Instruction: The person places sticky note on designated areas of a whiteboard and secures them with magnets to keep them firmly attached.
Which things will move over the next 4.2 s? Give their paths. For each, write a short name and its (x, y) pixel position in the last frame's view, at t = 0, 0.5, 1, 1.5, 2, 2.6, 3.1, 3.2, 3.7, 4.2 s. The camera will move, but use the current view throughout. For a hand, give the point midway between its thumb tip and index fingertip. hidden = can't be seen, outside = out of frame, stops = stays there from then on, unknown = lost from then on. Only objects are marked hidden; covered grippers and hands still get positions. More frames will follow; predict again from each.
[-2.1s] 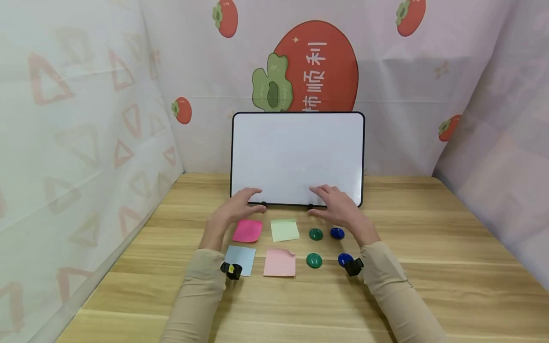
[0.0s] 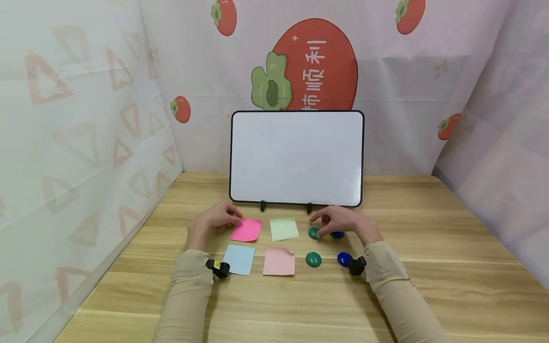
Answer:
hot pink sticky note: (247, 230) (248, 229) (248, 228) (247, 226) (245, 227) (245, 225) (246, 214) (247, 214) (252, 203) (252, 187)
left hand: (241, 222) (240, 223) (239, 222) (239, 221) (240, 219) (239, 215) (239, 205) (239, 203) (243, 192) (244, 176)

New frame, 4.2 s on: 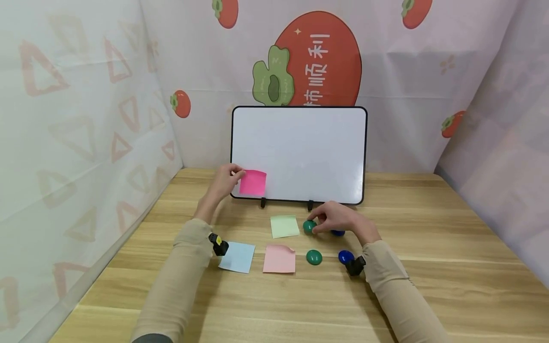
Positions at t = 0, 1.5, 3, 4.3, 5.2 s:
hot pink sticky note: (253, 184) (250, 169) stops
green round magnet: (310, 227) (305, 224) (280, 188) (251, 166) (250, 160)
left hand: (244, 173) (240, 160) stops
right hand: (311, 228) (306, 227) (281, 191) (251, 166) (250, 159)

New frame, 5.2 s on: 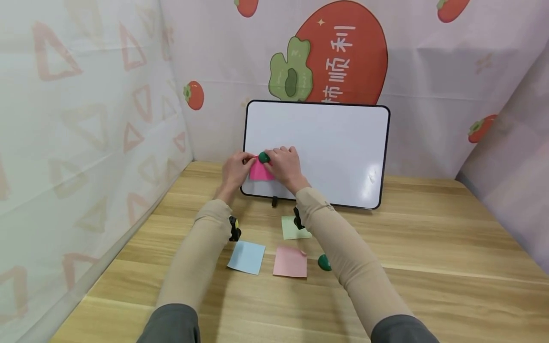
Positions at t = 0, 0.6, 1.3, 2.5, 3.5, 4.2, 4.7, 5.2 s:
left hand: (255, 158) (254, 157) (255, 157) (261, 170) (268, 193) (267, 207) (261, 215) (258, 225)
right hand: (264, 157) (265, 157) (272, 159) (291, 181) (310, 201) (315, 217) (318, 228) (320, 240)

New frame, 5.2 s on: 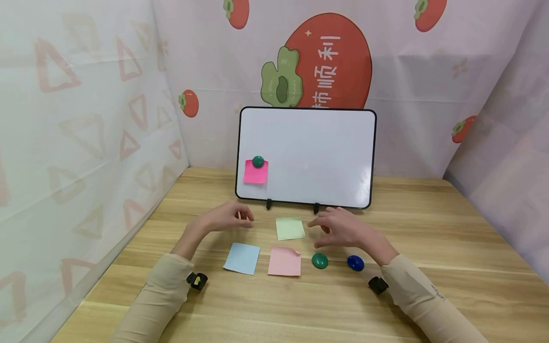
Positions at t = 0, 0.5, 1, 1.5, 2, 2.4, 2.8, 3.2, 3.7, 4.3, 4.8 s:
left hand: (252, 225) (247, 237) (241, 248) (237, 248) (233, 247) (233, 247) (233, 247) (235, 245) (235, 244) stops
right hand: (312, 238) (313, 249) (319, 256) (322, 261) (324, 262) (322, 263) (321, 262) (319, 261) stops

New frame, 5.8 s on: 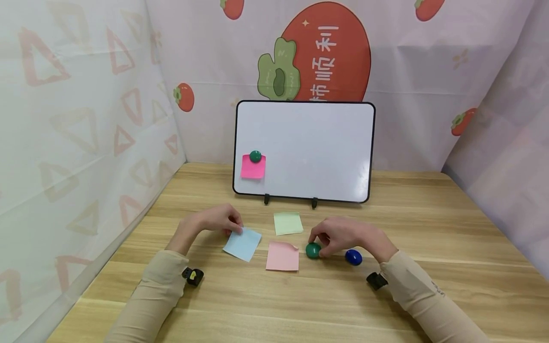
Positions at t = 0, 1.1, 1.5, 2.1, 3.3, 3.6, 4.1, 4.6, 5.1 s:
light blue sticky note: (243, 244) (246, 235) (250, 227) (260, 207) (278, 170) stops
green round magnet: (313, 251) (312, 246) (312, 245) (312, 245) (312, 246) (312, 246) (312, 245) (309, 238) (299, 210)
left hand: (240, 234) (243, 224) (245, 216) (255, 198) (273, 161) stops
right hand: (316, 252) (315, 248) (315, 248) (314, 248) (314, 248) (314, 248) (314, 246) (311, 239) (301, 212)

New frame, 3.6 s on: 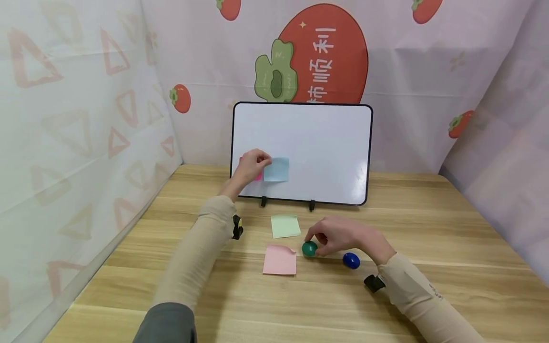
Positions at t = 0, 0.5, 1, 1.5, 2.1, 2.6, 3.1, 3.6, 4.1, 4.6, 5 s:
green round magnet: (310, 249) (310, 248) (307, 241) (296, 212) (286, 186) (282, 168) (279, 161) stops
right hand: (312, 251) (312, 249) (309, 242) (298, 215) (288, 188) (284, 169) (282, 161) (281, 160) (282, 160) (283, 163) (287, 166)

